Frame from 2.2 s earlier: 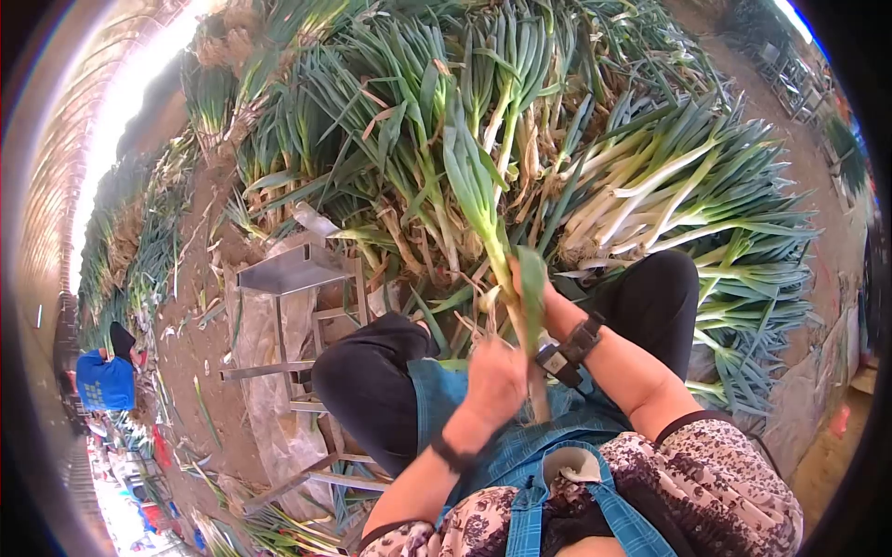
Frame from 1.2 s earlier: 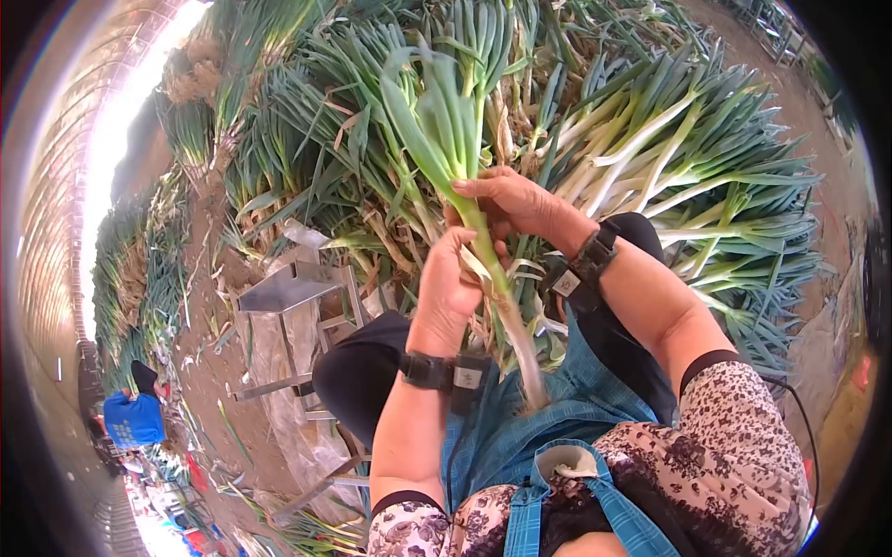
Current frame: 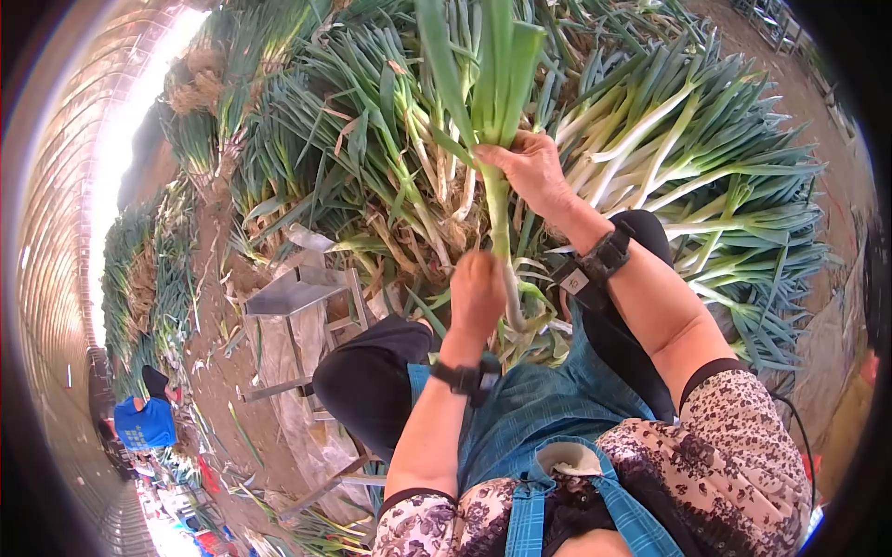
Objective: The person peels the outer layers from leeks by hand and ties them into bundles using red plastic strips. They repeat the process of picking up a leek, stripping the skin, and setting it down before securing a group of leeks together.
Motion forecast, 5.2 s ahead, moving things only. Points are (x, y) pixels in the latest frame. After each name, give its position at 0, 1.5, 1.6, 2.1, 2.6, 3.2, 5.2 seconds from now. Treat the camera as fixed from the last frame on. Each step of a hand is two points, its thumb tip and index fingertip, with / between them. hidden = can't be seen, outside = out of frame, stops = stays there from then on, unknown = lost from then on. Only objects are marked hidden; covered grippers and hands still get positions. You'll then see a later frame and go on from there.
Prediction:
leek with thick white stalk: (495, 181) (496, 233) (493, 232) (492, 206) (520, 191) (543, 177) (613, 191)
left hand: (500, 265)/(494, 265) (509, 257)/(524, 257) (527, 285)/(539, 289) (503, 258)/(495, 256) (506, 266)/(495, 254) (484, 264)/(477, 280) (571, 344)/(576, 334)
right hand: (477, 153)/(476, 152) (481, 184)/(458, 214) (476, 186)/(453, 214) (472, 160)/(458, 159) (513, 131)/(494, 149) (544, 113)/(527, 129) (604, 108)/(599, 129)

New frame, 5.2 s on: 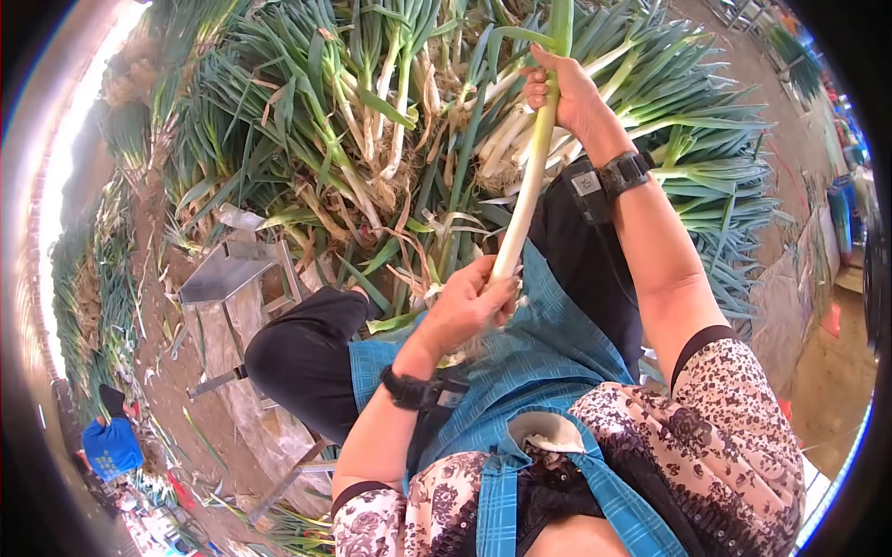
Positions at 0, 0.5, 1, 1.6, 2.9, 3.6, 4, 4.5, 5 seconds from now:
leek with thick white stalk: (545, 118) (534, 115) (603, 103) (672, 99) hidden hidden hidden hidden hidden
large leek with fanned green leaves: hidden hidden hidden hidden (396, 89) (431, 159) (397, 167) (431, 143) (448, 108)
left hand: (512, 280)/(517, 271) (454, 346)/(465, 354) unknown
right hand: (534, 45)/(528, 65) (514, 76)/(510, 63) unknown

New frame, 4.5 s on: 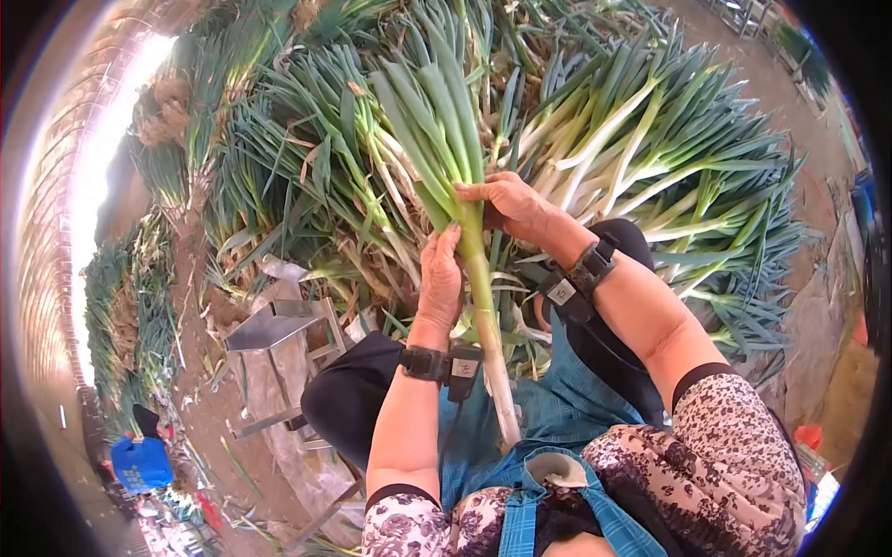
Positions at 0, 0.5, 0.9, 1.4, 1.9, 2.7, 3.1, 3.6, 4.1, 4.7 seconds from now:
large leek with fanned green leaves: (470, 230) (483, 197) (474, 216) (476, 209) (457, 237) (384, 289) (379, 311) (345, 350) (368, 340) (406, 233)
left hand: (452, 225)/(469, 226) (477, 347)/(476, 336) (491, 242)/(476, 236) (480, 227)/(470, 232) (486, 301)/(484, 304) (372, 256)/(372, 258) (366, 280)/(372, 272) (315, 323)/(329, 301) (323, 324)/(353, 298) (421, 251)/(411, 220)
right hand: (458, 186)/(458, 194) (482, 146)/(467, 159) (477, 168)/(463, 160) (467, 174)/(462, 155) (444, 205)/(437, 188) (435, 315)/(446, 310) (436, 316)/(447, 314) (475, 310)/(480, 295) (450, 322)/(453, 313) (406, 245)/(392, 200)

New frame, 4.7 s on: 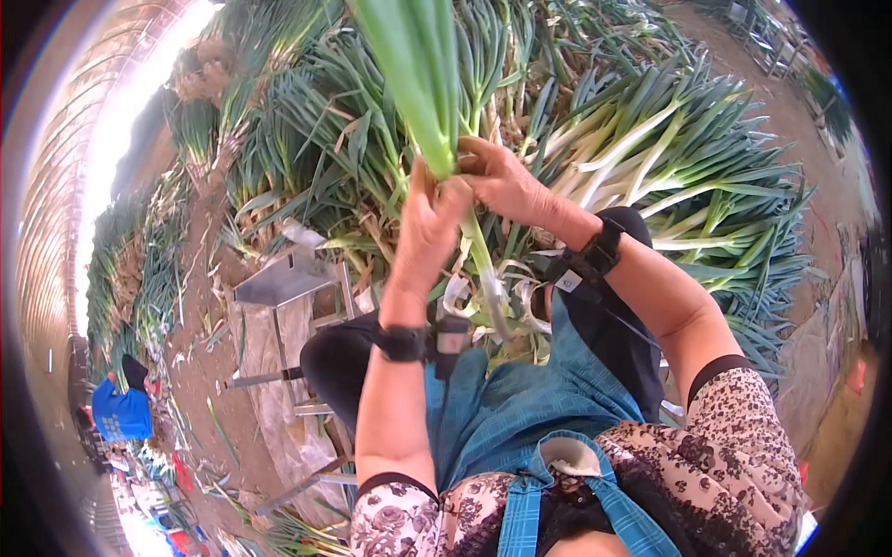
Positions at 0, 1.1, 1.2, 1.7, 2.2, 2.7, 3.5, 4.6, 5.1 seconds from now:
large leek with fanned green leaves: (449, 178) (580, 155) (575, 157) (592, 159) (594, 150) (573, 150) (563, 154) (560, 155) (580, 170)
left hand: (463, 188)/(453, 170) (505, 353)/(497, 347) (495, 334)/(485, 317) (534, 309)/(538, 319) (552, 274)/(548, 268) (547, 244)/(544, 240) (500, 200)/(511, 202) (519, 205)/(524, 204) (492, 272)/(480, 260)
right hand: (447, 188)/(438, 152) (587, 95)/(572, 108) (590, 95)/(565, 104) (606, 101)/(582, 111) (613, 95)/(579, 99) (588, 94)/(548, 98) (576, 99)/(532, 106) (570, 102)/(522, 113) (597, 100)/(565, 107)

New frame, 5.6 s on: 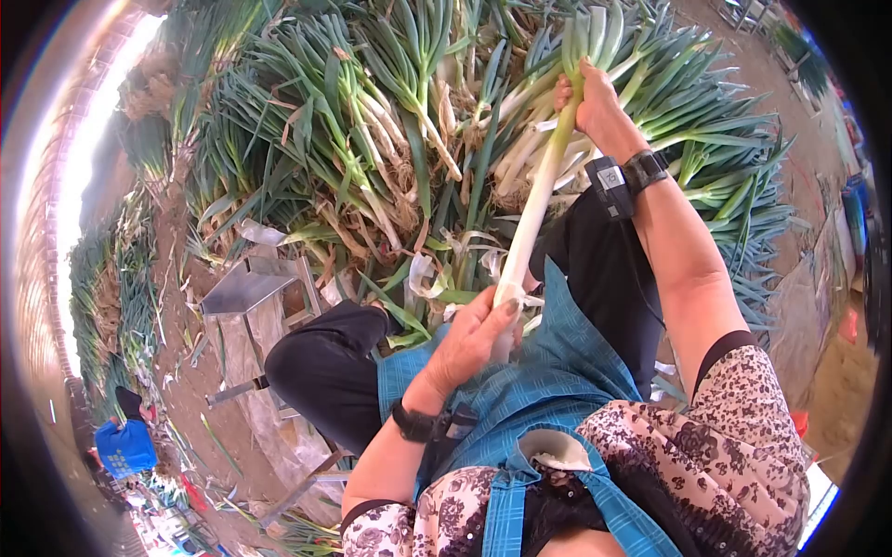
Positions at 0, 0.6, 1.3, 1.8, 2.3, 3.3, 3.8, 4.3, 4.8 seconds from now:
large leek with fanned green leaves: (567, 123) (561, 113) (551, 117) (491, 74) (249, 306) (239, 453) (245, 461) (283, 463) hidden
slender leek with green leaves: (421, 111) (421, 111) (421, 111) (421, 111) (421, 111) (421, 111) (421, 111) (419, 108) (388, 139)
left hand: (516, 304)/(524, 292) (460, 340)/(448, 343) (451, 327)/(451, 332) (445, 330)/(426, 286) (209, 308)/(203, 294) (204, 487)/(180, 470) (204, 496)/(188, 479) (287, 469)/(291, 467) (237, 282)/(230, 271)
right hand: (584, 56)/(568, 72) (596, 47)/(587, 60) (589, 50)/(576, 67) (482, 44)/(488, 47) (472, 188)/(474, 189) (323, 350)/(314, 343) (411, 244)/(407, 245) (448, 176)/(451, 175) (413, 227)/(417, 238)

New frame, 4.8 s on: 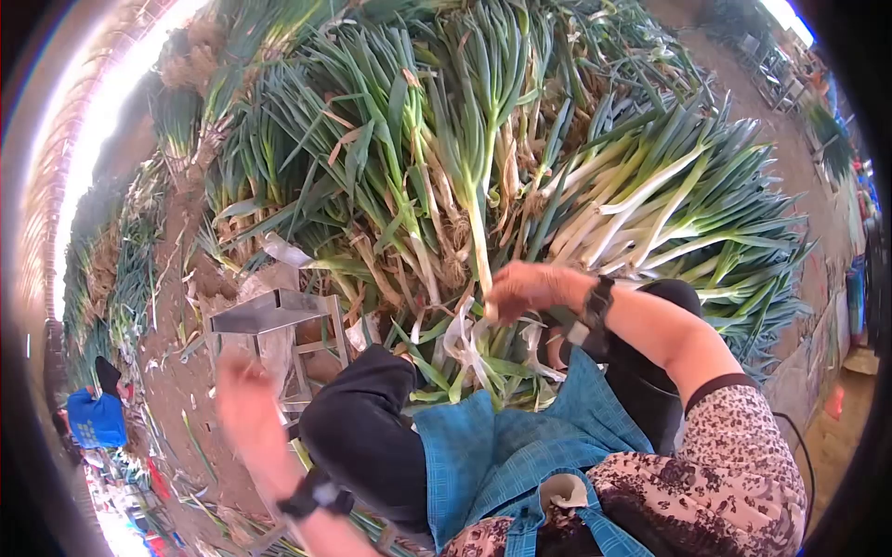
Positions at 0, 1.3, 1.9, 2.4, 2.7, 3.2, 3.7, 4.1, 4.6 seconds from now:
slender leek with green leaves: (472, 206) (448, 288) (511, 258) (546, 221) (557, 222) (549, 238) (549, 234) (547, 258) (556, 261)
left hand: (292, 344)/(285, 329) (447, 270)/(454, 268) (514, 278)/(530, 271) (552, 230)/(566, 223) (552, 260)/(553, 247) (562, 268)/(555, 267) (510, 378)/(505, 379) (546, 291)/(544, 292) (558, 296)/(562, 298)
right hand: (487, 310)/(486, 319) (465, 287)/(463, 291) (531, 243)/(524, 265) (583, 193)/(573, 198) (575, 197)/(569, 197) (551, 221)/(557, 228) (557, 215)/(562, 216) (566, 227)/(551, 224) (576, 229)/(558, 237)

